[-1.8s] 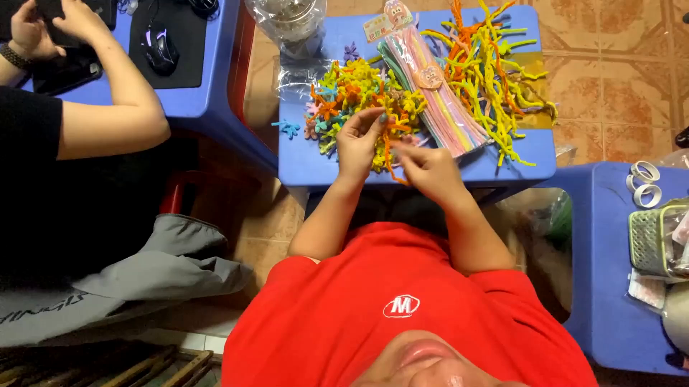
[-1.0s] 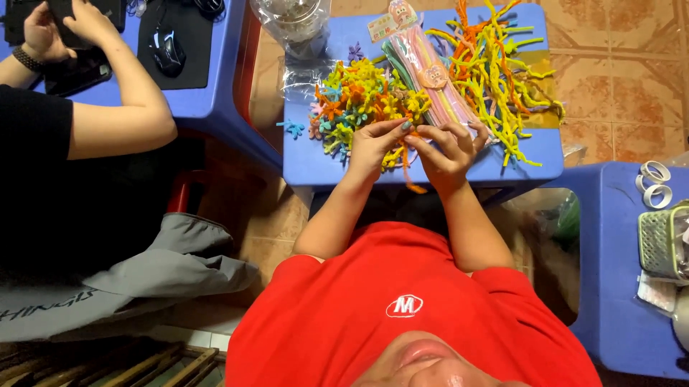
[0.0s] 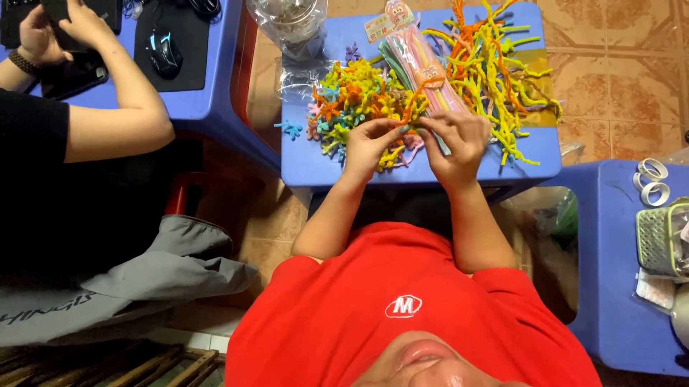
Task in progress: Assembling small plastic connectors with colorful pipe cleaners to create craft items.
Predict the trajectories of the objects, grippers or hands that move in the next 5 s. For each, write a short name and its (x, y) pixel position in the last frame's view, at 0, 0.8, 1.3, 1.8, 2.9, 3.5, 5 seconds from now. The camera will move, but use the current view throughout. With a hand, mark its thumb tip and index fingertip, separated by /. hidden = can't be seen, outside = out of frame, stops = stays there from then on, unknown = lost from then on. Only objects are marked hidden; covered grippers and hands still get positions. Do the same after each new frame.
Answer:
orange pipe cleaner: (410, 113) (394, 125) (400, 141) (404, 143) (414, 138) (412, 141) (402, 134)
left hand: (407, 128)/(401, 121) (391, 117)/(394, 117) (400, 127)/(400, 127) (403, 127)/(402, 128) (408, 141)/(413, 134) (412, 147)/(412, 140) (402, 126)/(396, 115)
right hand: (420, 127)/(421, 120) (392, 140)/(393, 136) (410, 131)/(406, 132) (412, 134)/(407, 137) (417, 126)/(416, 126) (427, 126)/(414, 132) (405, 130)/(405, 127)

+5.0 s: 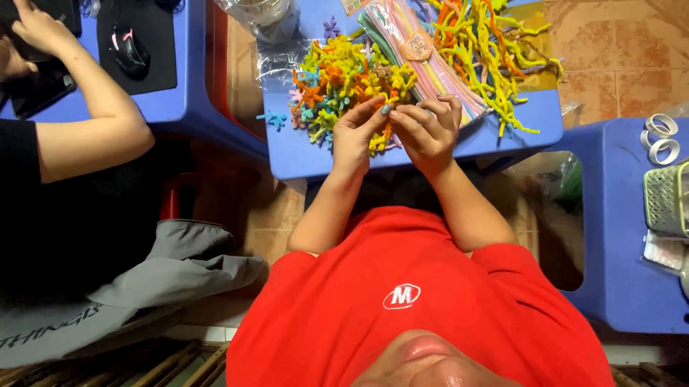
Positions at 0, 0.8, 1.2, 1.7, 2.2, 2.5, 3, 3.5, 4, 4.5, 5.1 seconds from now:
orange pipe cleaner: (388, 118) (397, 111) (396, 119) (396, 111) (396, 109) (391, 116) (386, 111) (394, 112) (404, 109) (393, 113) (398, 108)
left hand: (388, 109)/(381, 97) (400, 116)/(395, 107) (395, 116)/(392, 108) (383, 113)/(386, 106) (390, 115)/(387, 110) (389, 112)/(387, 110) (388, 111)/(382, 104) (399, 119)/(394, 108) (414, 129)/(407, 109) (396, 123)/(394, 110) (393, 113)/(392, 104)
right hand: (390, 115)/(389, 112) (408, 110)/(407, 110) (401, 120)/(399, 118) (403, 108)/(405, 95) (403, 117)/(399, 117) (399, 125)/(397, 122) (393, 128)/(395, 113) (404, 108)/(406, 111) (408, 108)/(411, 108) (401, 116)/(399, 97) (410, 107)/(407, 95)

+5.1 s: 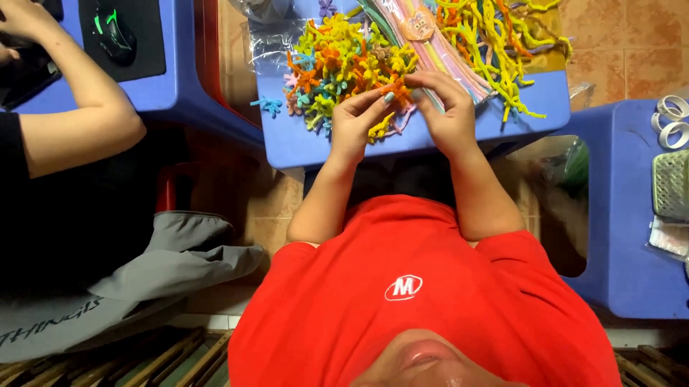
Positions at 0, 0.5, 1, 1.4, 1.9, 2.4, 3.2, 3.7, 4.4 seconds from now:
orange pipe cleaner: (397, 92) (397, 100) (401, 93) (381, 73) (399, 89) (402, 100) (406, 104) (393, 89) (399, 95)
left hand: (392, 97)/(391, 88) (393, 100)/(391, 91) (394, 97)/(392, 88) (372, 88)/(368, 64) (398, 102)/(392, 77) (398, 109)/(398, 95) (398, 107)/(402, 99) (383, 96)/(386, 88) (397, 105)/(394, 94)
right hand: (411, 91)/(407, 78) (400, 101)/(400, 95) (412, 90)/(410, 81) (415, 90)/(410, 85) (406, 96)/(405, 92) (408, 97)/(408, 99) (413, 90)/(412, 95) (401, 98)/(404, 93) (416, 93)/(408, 95)

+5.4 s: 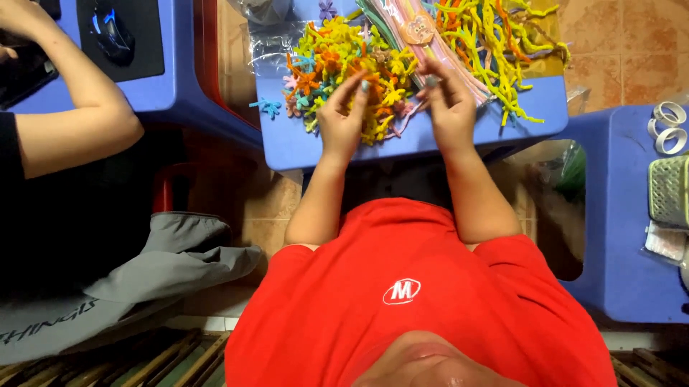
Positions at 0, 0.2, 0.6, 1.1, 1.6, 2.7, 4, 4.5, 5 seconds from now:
yellow pipe cleaner: hidden hidden hidden hidden (511, 17) (404, 104) (391, 104) (393, 121) (390, 112)
left hand: (365, 88)/(364, 72) (355, 83)/(352, 64) (358, 81)/(360, 71) (352, 88)/(350, 73) (374, 104)/(375, 84) (397, 120)/(402, 115) (377, 101)/(378, 95) (388, 115)/(391, 112) (383, 110)/(381, 105)
right hand: (428, 80)/(428, 60) (461, 63)/(462, 45) (490, 61)/(488, 39) (490, 41)/(495, 21) (502, 35)/(508, 21) (409, 101)/(409, 86) (393, 100)/(391, 96) (393, 108)/(393, 105) (390, 113)/(390, 111)

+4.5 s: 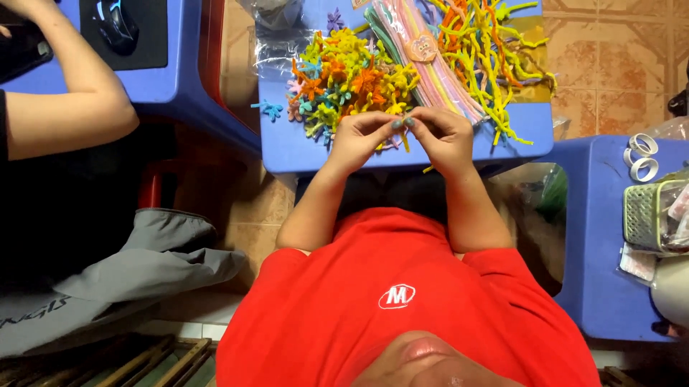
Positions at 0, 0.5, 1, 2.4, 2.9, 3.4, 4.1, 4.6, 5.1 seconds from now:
yellow pipe cleaner: (405, 131) (401, 122) (398, 123) (399, 113) (394, 119) (398, 111) (395, 116) (394, 132) (409, 91)
left hand: (400, 125)/(403, 122) (396, 120)/(394, 115) (390, 119)/(390, 116) (388, 113)/(388, 107) (385, 109)/(389, 109) (388, 113)/(388, 110) (394, 117)/(396, 115) (402, 122)/(403, 116) (391, 114)/(393, 109)
right hand: (406, 118)/(406, 116) (401, 124)/(401, 122) (396, 128)/(394, 126) (402, 118)/(400, 113) (399, 118)/(397, 113) (404, 113)/(405, 112) (405, 120)/(399, 121) (400, 123)/(403, 119) (400, 115)/(398, 111)

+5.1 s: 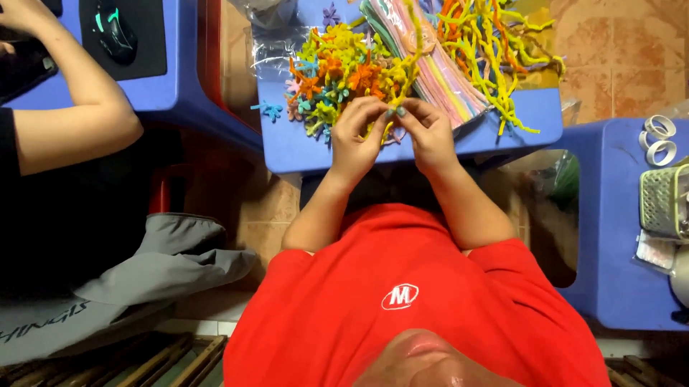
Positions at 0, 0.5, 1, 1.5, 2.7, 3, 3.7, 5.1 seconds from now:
yellow pipe cleaner: (406, 86) (362, 119) (397, 126) (388, 119) (386, 137) (420, 121) (399, 129) (389, 136)
left hand: (388, 110)/(389, 105) (395, 124)/(395, 117) (394, 129)/(394, 124) (376, 109)/(379, 109) (395, 114)/(383, 89) (395, 115)/(381, 91) (398, 122)/(397, 113) (384, 109)/(372, 88)
right hand: (398, 110)/(396, 106) (408, 124)/(399, 122) (398, 125)/(398, 122) (383, 128)/(382, 119) (394, 120)/(397, 115) (405, 113)/(403, 115) (406, 113)/(400, 114) (393, 115)/(390, 117)

